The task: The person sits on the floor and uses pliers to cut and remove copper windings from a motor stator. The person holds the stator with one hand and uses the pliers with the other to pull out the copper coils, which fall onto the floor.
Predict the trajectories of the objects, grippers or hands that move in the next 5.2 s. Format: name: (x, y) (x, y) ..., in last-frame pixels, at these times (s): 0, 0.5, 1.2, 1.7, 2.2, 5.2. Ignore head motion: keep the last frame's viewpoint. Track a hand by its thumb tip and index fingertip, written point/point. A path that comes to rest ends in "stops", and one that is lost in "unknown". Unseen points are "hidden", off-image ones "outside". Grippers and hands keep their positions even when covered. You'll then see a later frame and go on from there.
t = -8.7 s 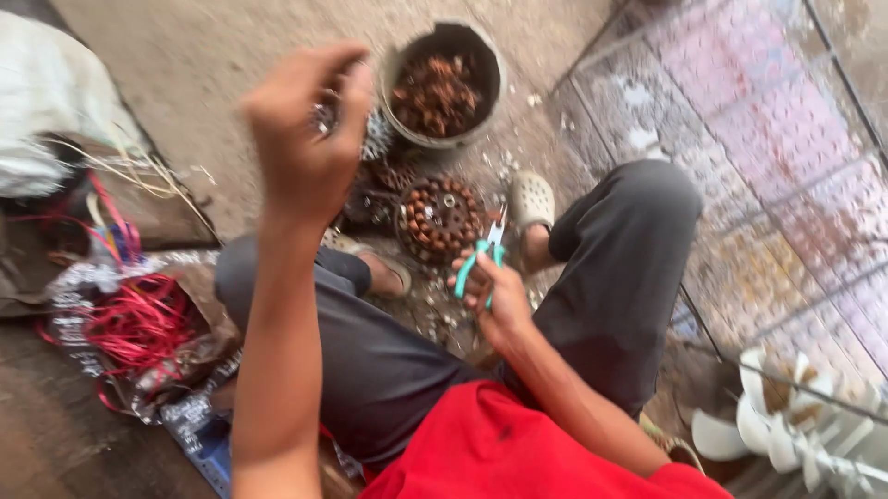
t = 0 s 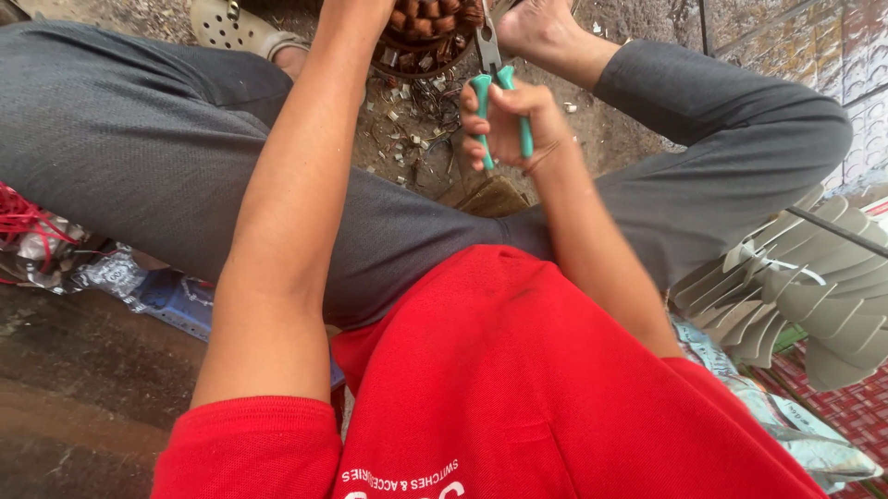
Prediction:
teal-handled pliers: (493, 76) (526, 97) (574, 101) (572, 121) (550, 122) (569, 136)
small copper coil bundle: (470, 12) (504, 32) (596, 7) outside hidden hidden
right hand: (493, 91)/(469, 106) (524, 117)/(492, 130) (564, 143)/(520, 125) (559, 154)/(520, 112) (536, 158)/(511, 127) (563, 164)/(543, 183)

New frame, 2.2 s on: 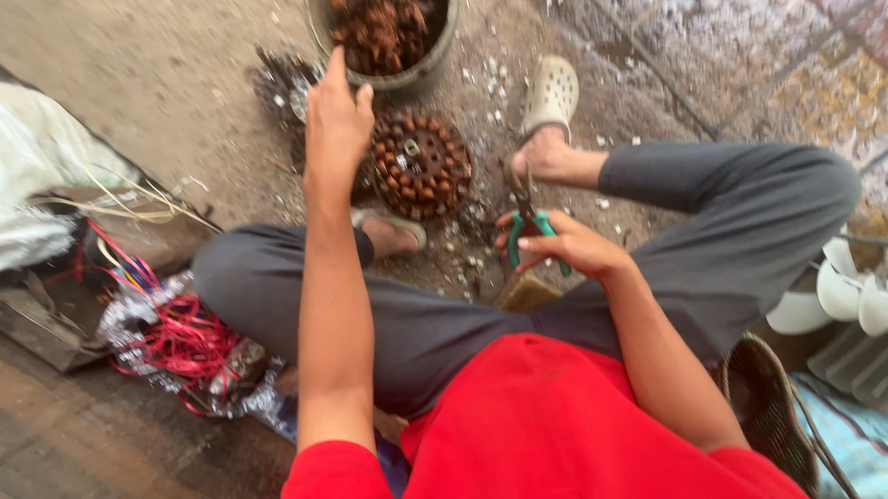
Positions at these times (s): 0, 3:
left hand: (373, 87)/(343, 56) (443, 186)/(418, 143)
right hand: (522, 245)/(502, 229) (522, 241)/(522, 260)

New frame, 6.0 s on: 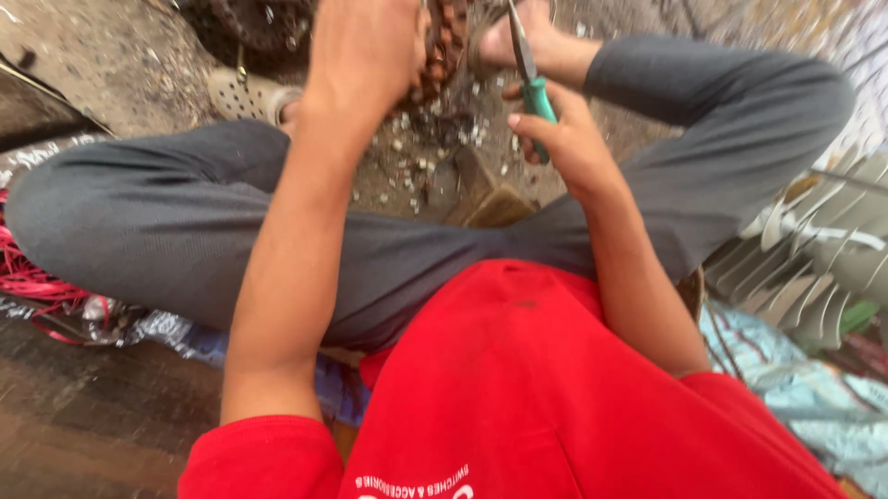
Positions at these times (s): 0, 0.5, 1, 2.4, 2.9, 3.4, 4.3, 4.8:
teal-handled pliers: (533, 86) (528, 77) (491, 96) (501, 109) (522, 90) (518, 83) (514, 66) (515, 68)
motor stator with copper windings: (427, 39) (421, 34) (414, 29) (412, 38) (409, 39) (406, 41) outside outside
right hand: (509, 119)/(504, 94) (515, 123)/(523, 60) (494, 139)/(491, 59) (488, 159)/(495, 86) (506, 132)/(509, 75) (501, 124)/(507, 71) (492, 118)/(500, 51) (492, 122)/(502, 58)

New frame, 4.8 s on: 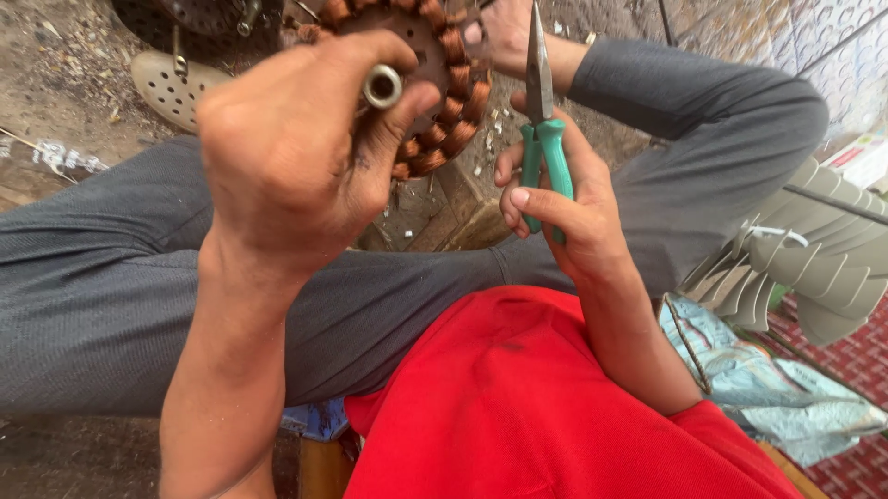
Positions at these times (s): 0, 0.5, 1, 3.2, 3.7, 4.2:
teal-handled pliers: (542, 129) (578, 91) (551, 87) (490, 142) (487, 137) (473, 132)
motor stator with copper windings: (402, 76) (382, 47) (391, 48) hidden hidden (372, 62)
left hand: (423, 90)/(395, 69) (391, 90)/(411, 64) (421, 68)/(413, 50) unknown
right hand: (516, 198)/(522, 104) (524, 143)/(587, 40) (511, 146)/(524, 95) (500, 159)/(497, 130) (484, 149)/(490, 125) (462, 149)/(480, 102)

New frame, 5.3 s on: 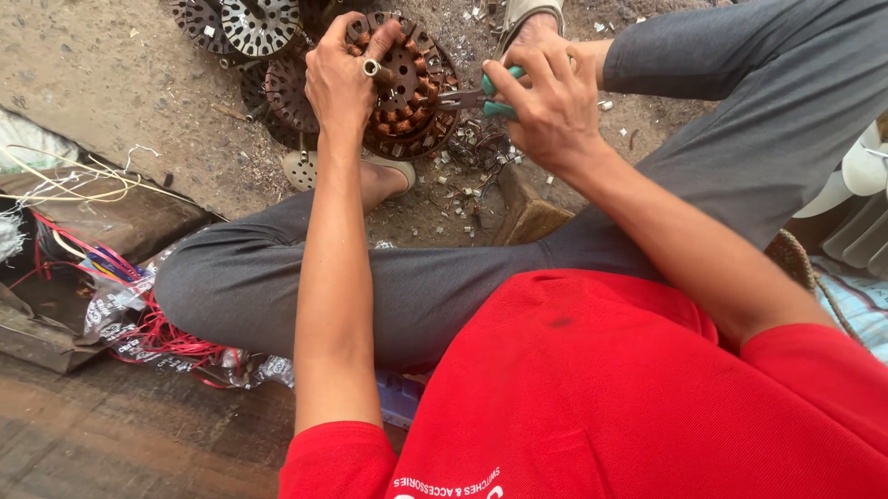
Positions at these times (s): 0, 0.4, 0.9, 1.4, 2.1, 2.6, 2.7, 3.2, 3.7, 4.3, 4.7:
teal-handled pliers: (486, 97) (479, 132) (470, 144) (484, 121) (487, 128) (493, 121) (493, 118) (492, 121) (482, 133) (492, 104) (498, 124)
motor stator with copper windings: (393, 78) (392, 71) (394, 76) (399, 75) (403, 81) (410, 85) (410, 84) (412, 90) (407, 85) (411, 87) (416, 84)
left hand: (391, 24)/(365, 21) (348, 17)/(362, 53) (349, 13)/(364, 50) (350, 30)/(352, 56) (355, 49)/(365, 75) (366, 55)/(366, 90) (366, 55)/(364, 91) (366, 62)/(365, 99) (360, 57)/(360, 89) (365, 62)/(368, 92) (372, 62)/(371, 94)
right hand: (499, 96)/(495, 64) (479, 149)/(470, 165) (483, 185)/(471, 150) (490, 136)/(499, 97) (519, 181)/(467, 154) (493, 129)/(509, 141) (483, 138)/(512, 146) (500, 161)/(499, 161) (483, 172)/(481, 170) (506, 125)/(498, 69) (512, 160)/(510, 134)

